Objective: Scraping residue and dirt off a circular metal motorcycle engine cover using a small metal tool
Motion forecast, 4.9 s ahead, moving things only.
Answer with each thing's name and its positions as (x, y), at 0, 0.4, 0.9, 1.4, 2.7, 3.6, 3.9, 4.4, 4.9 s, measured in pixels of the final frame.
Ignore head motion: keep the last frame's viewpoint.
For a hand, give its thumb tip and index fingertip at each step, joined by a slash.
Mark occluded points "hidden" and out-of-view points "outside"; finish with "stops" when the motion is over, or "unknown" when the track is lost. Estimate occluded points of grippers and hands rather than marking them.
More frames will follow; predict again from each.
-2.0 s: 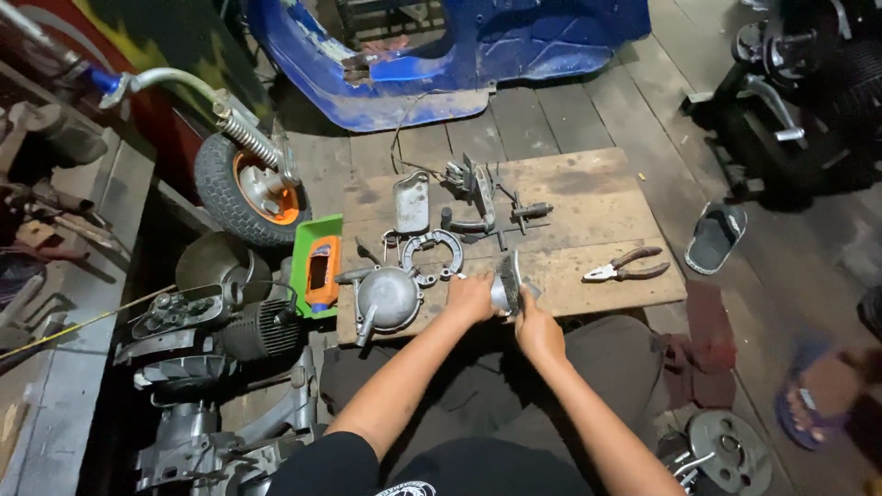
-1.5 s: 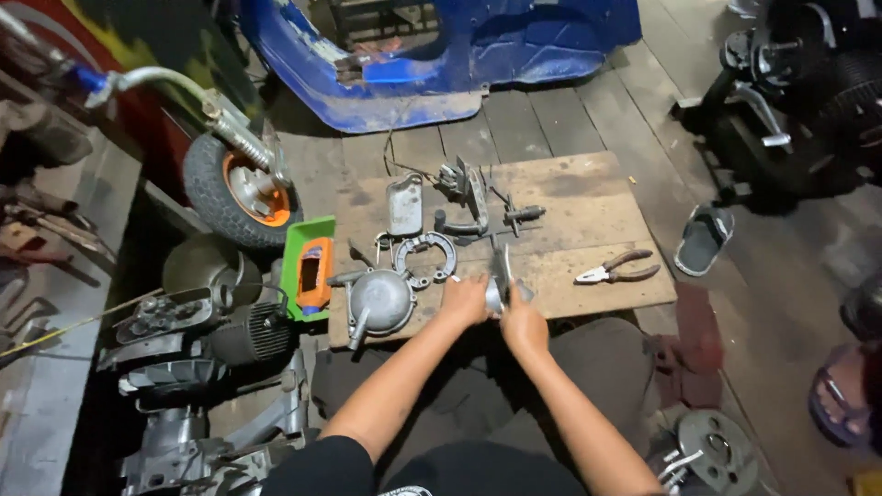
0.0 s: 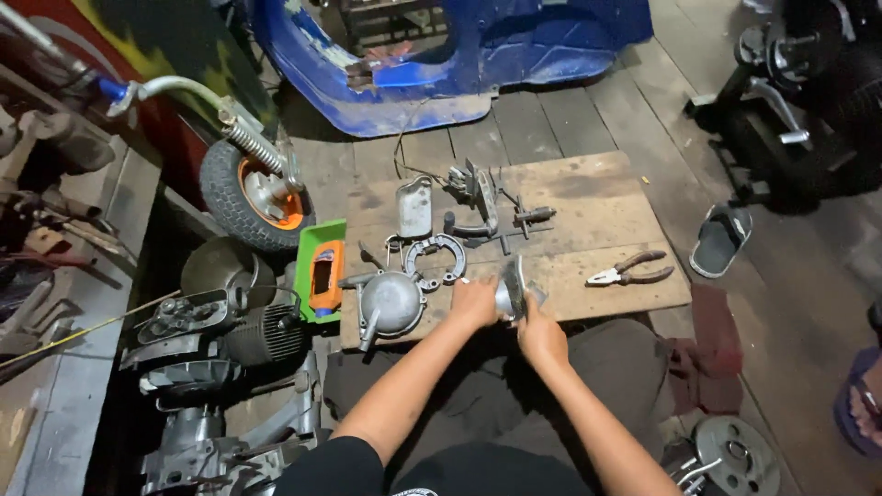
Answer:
right hand: (525, 320)/(526, 298) (531, 318)/(530, 294) (520, 308)/(524, 286) (519, 296)/(521, 277) (522, 306)/(524, 284) (525, 313)/(529, 292) (527, 312)/(528, 289) (522, 303)/(524, 285) (520, 298)/(523, 279)

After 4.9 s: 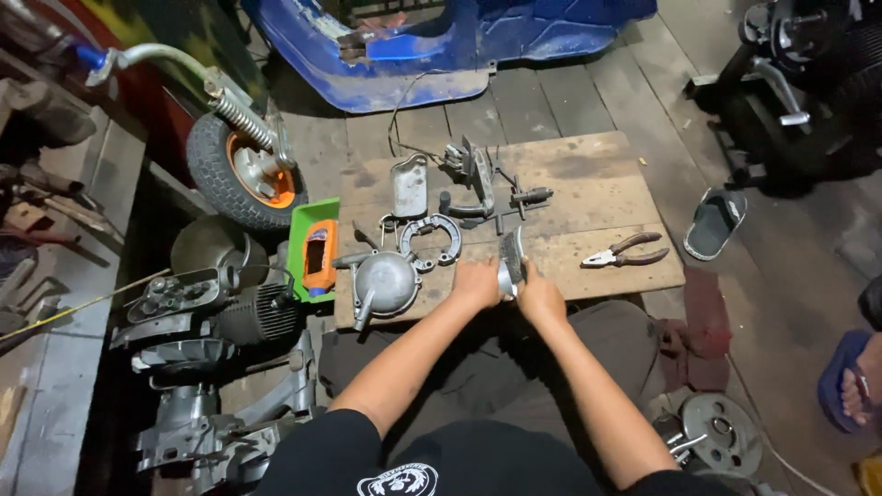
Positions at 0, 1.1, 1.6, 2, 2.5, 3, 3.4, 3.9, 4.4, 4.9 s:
right hand: (522, 282)/(525, 263) (523, 285)/(527, 266) (527, 293)/(529, 271) (522, 288)/(529, 269) (528, 289)/(531, 269) (529, 287)/(537, 273) (526, 288)/(531, 272) (536, 297)/(537, 273) (530, 298)/(532, 269) (527, 295)/(530, 270)

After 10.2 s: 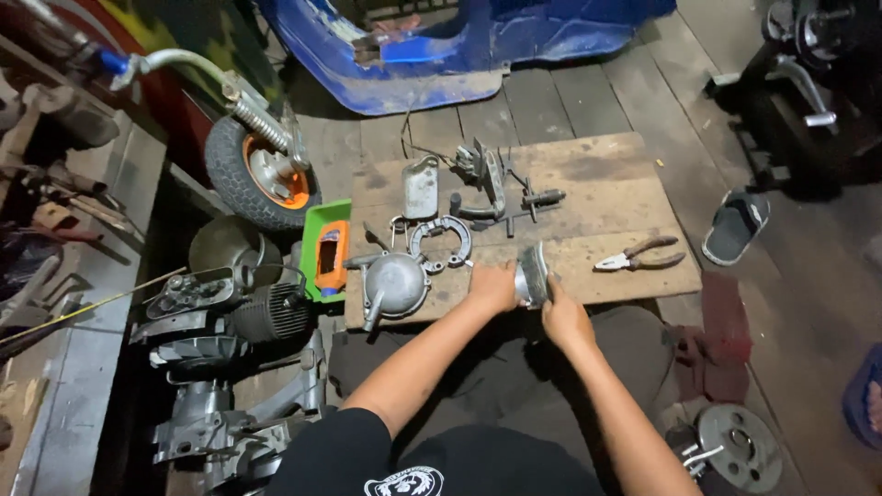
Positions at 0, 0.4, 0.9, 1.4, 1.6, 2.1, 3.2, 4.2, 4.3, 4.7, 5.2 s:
right hand: (550, 303)/(551, 279) (550, 306)/(552, 280) (547, 300)/(551, 276) (541, 290)/(544, 265) (551, 308)/(553, 281) (535, 292)/(540, 267) (541, 296)/(545, 268) (547, 303)/(551, 277) (542, 295)/(545, 271) (544, 296)/(547, 275) (555, 307)/(556, 280)

